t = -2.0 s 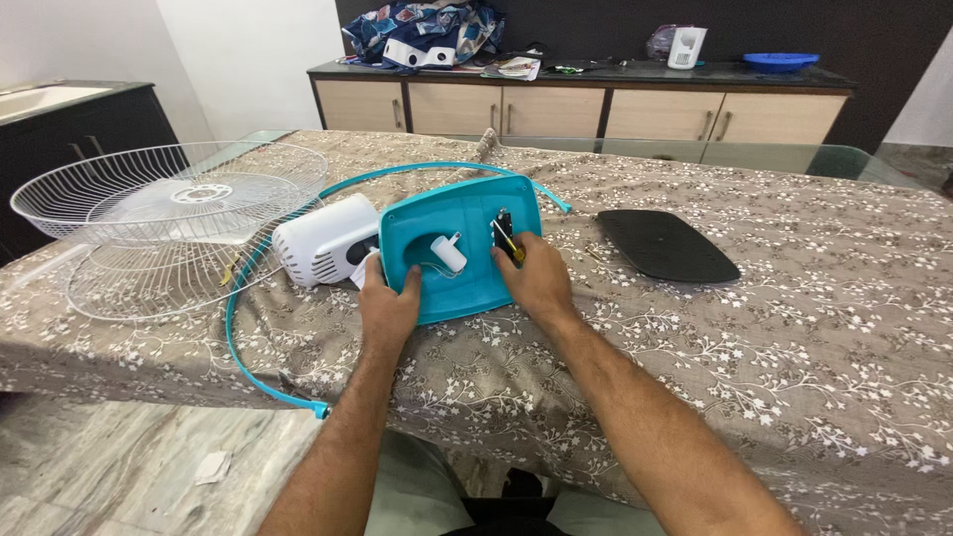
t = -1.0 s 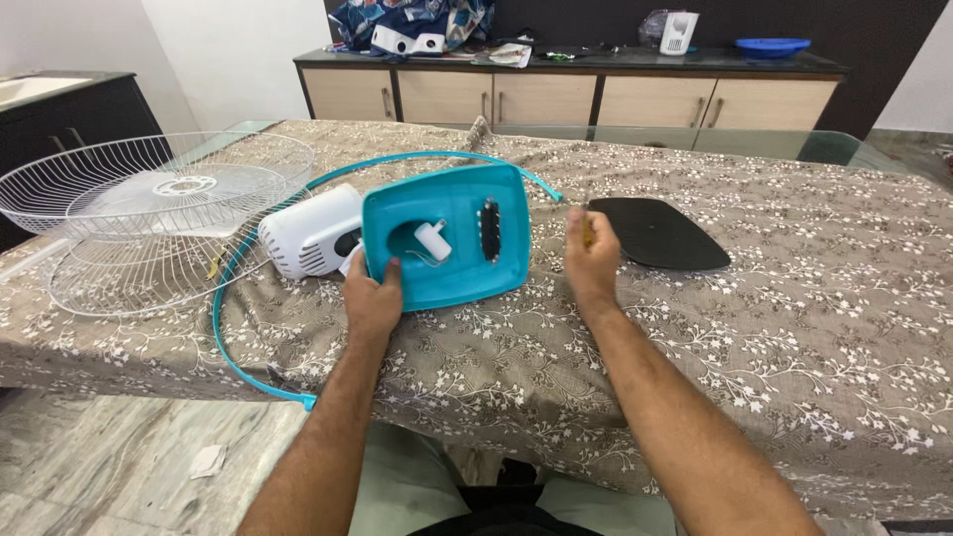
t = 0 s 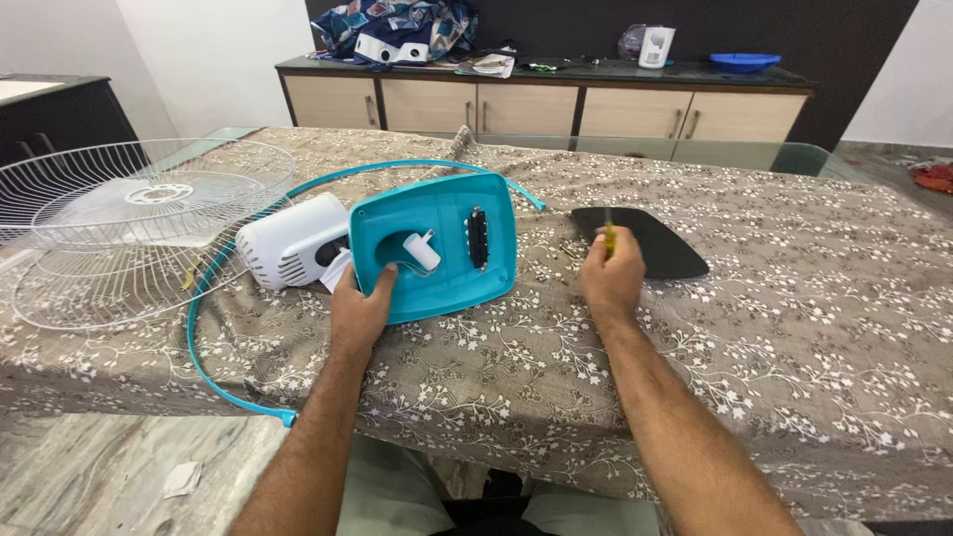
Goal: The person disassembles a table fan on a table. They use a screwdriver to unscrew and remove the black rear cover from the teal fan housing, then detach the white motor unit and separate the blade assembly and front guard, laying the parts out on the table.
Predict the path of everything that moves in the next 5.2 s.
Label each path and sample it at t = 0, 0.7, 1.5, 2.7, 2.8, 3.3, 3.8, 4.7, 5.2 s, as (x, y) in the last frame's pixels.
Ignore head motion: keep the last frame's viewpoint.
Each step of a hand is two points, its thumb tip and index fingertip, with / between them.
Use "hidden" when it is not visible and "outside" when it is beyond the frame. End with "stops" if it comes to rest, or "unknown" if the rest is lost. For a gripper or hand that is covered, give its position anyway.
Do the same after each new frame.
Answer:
teal fan base with white motor: (399, 247) (403, 249) (381, 256) (349, 241) (349, 240) (343, 241) (344, 238) (337, 235) (337, 233)
black plastic cover plate: (643, 241) (657, 231) (492, 208) (448, 247) (448, 244) (438, 247) (434, 247) stops
yellow-handled screwdriver: (609, 234) (681, 250) (578, 247) (553, 259) (553, 256) (528, 269) (508, 281) (523, 249) (519, 252)
left hand: (393, 267)/(380, 264) (396, 267)/(385, 262) (344, 265)/(359, 253) (398, 262)/(363, 243) (398, 263)/(365, 245) (382, 256)/(361, 249) (391, 258)/(364, 251) (406, 268)/(332, 228) (410, 270)/(336, 226)
right hand: (601, 237)/(607, 230) (648, 251)/(659, 254) (545, 253)/(552, 246) (525, 273)/(526, 264) (524, 272)/(525, 264) (504, 278)/(518, 284) (501, 287)/(520, 281) (506, 257)/(506, 258) (502, 256)/(509, 249)

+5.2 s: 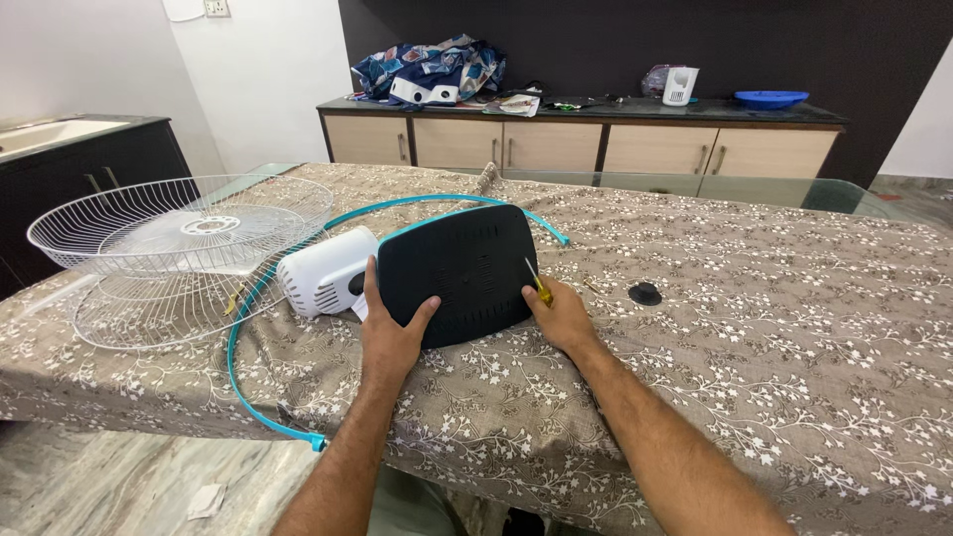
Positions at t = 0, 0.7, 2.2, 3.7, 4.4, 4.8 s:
yellow-handled screwdriver: (541, 286) (524, 297) (545, 293) (543, 291) (580, 279) (588, 292)
left hand: (436, 301)/(367, 259) (421, 297)/(369, 253) (422, 298)/(367, 256) (431, 304)/(415, 295) stops
right hand: (524, 290)/(531, 283) (516, 309)/(540, 261) (528, 296)/(533, 279) (528, 292)/(532, 306) (564, 268)/(554, 280) (574, 297)/(578, 301)

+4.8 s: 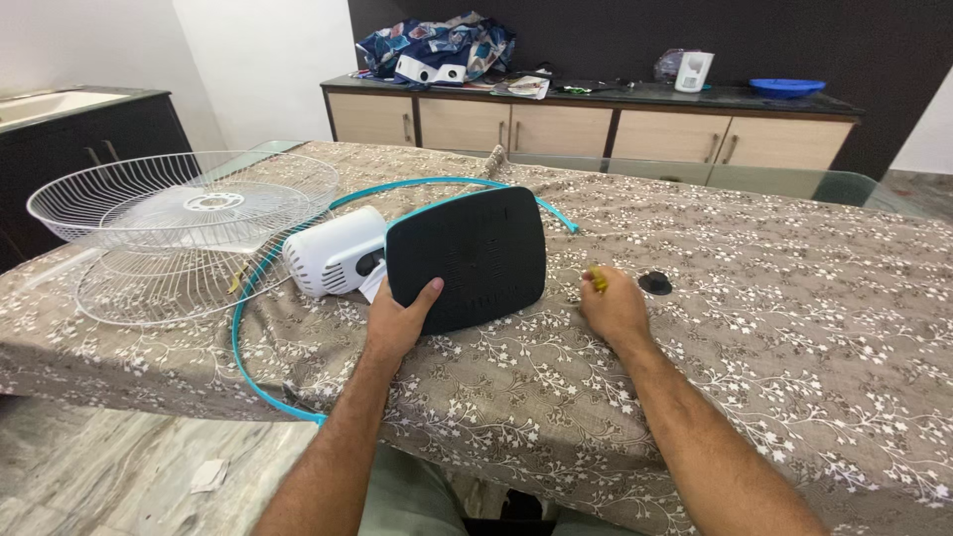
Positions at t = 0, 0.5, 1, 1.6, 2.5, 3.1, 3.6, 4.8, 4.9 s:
yellow-handled screwdriver: (596, 277) (594, 277) (589, 283) (600, 286) (577, 286) (628, 254) (623, 263) (589, 272) (586, 270)
left hand: (440, 283)/(415, 272) (441, 279)/(416, 267) (438, 279)/(419, 265) (437, 276)/(417, 264) (438, 277)/(419, 264) (437, 279)/(416, 269) (438, 278)/(419, 268) (421, 269)/(428, 268) (426, 273)/(432, 271)
right hand: (581, 282)/(585, 286) (588, 285)/(585, 284) (579, 289)/(584, 289) (596, 299)/(602, 300) (571, 293)/(579, 292) (605, 258)/(602, 255) (609, 273)/(614, 272) (581, 280)/(581, 274) (573, 281)/(569, 276)

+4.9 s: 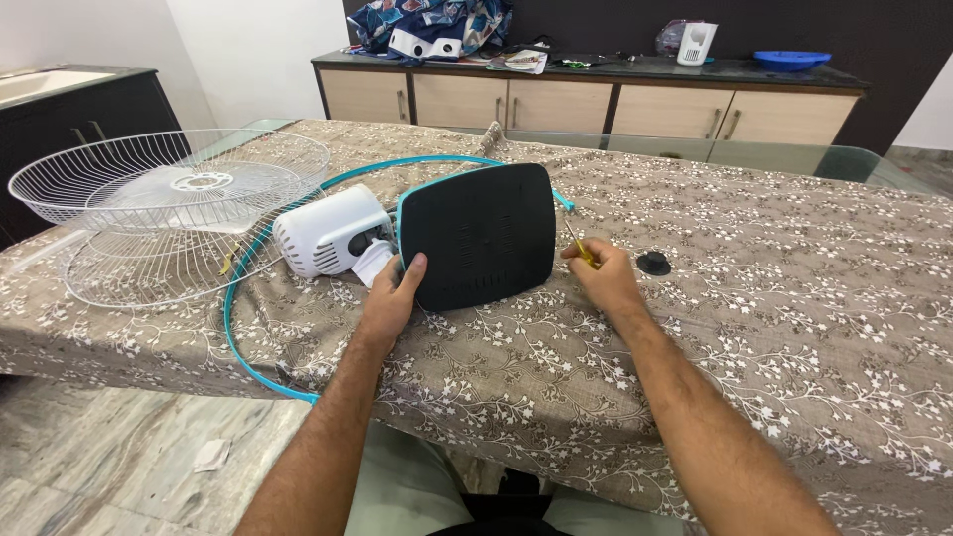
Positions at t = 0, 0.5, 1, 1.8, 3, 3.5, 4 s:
black plastic cover plate: (478, 235) (478, 229) (481, 227) (479, 222) (486, 221) stops
yellow-handled screwdriver: (584, 252) (443, 297) (444, 308) (453, 297) (474, 268) (485, 303) (491, 304)
left hand: (421, 256)/(428, 255) (421, 253)/(421, 262) (421, 254)/(423, 268) (418, 254)/(423, 271) (439, 245)/(424, 251) stops
right hand: (571, 263)/(566, 258) (430, 303)/(437, 293) (438, 315)/(440, 305) (443, 304)/(438, 303) (469, 278)/(467, 253) (482, 308)/(486, 300) (486, 308)/(488, 298)

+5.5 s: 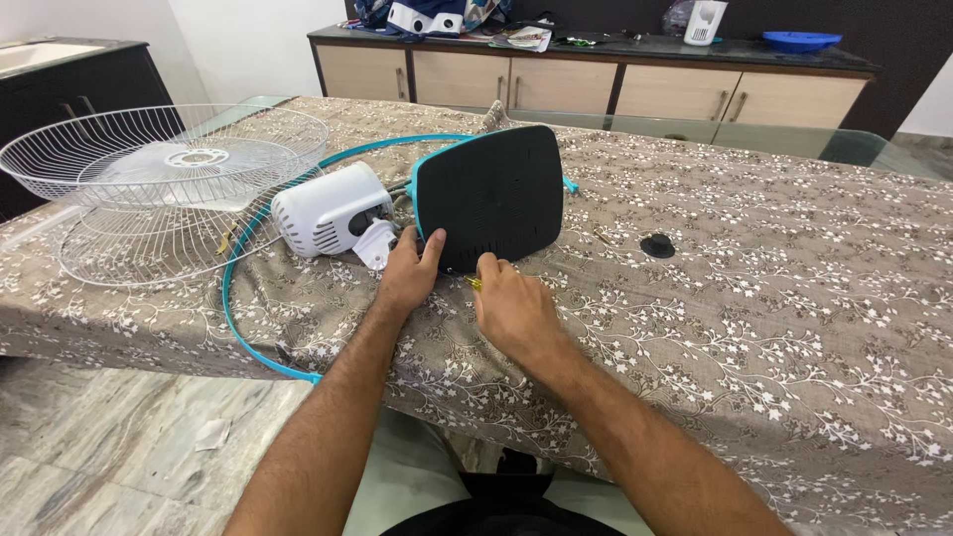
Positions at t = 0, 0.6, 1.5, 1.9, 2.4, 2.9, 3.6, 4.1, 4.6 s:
right hand: (475, 292)/(489, 277) (470, 296)/(487, 280) (472, 276)/(488, 286) (467, 289)/(487, 277) (469, 281)/(487, 291) (466, 282)/(488, 300) (469, 280)/(484, 286) (463, 283)/(479, 305) (461, 281)/(473, 287)

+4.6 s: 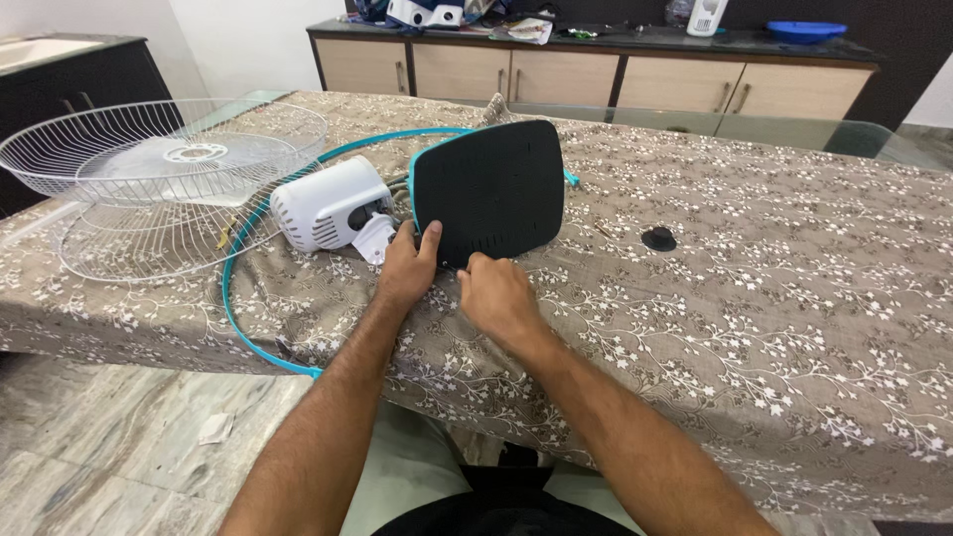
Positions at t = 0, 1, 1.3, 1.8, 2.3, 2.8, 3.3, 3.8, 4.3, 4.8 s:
teal fan base with white motor: (410, 198) (410, 198) (411, 200) (410, 200) (405, 200) (404, 198) (404, 198) (400, 202) (374, 202) (377, 205)
black plastic cover plate: (490, 192) (489, 193) (490, 196) (491, 195) (488, 193) (482, 190) (482, 190) (479, 195) (463, 200) (466, 203)
yellow-handled screwdriver: (460, 272) (458, 273) (458, 278) (458, 274) (452, 273) (448, 272) (450, 271) (506, 234) (590, 245) (593, 240)
left hand: (436, 223)/(426, 228) (434, 225)/(425, 231) (437, 224)/(425, 230) (437, 224)/(427, 226) (434, 224)/(422, 228) (430, 223)/(419, 227) (431, 224)/(420, 227) (426, 222)/(417, 227) (399, 213)/(393, 219) (392, 215)/(397, 223)
right hand: (460, 276)/(472, 282) (460, 285)/(460, 285) (459, 277)/(454, 288) (466, 290)/(465, 277) (464, 293)/(464, 282) (460, 289)/(461, 289) (460, 291)/(467, 294) (508, 247)/(504, 242) (581, 259)/(585, 252) (596, 256)/(596, 251)

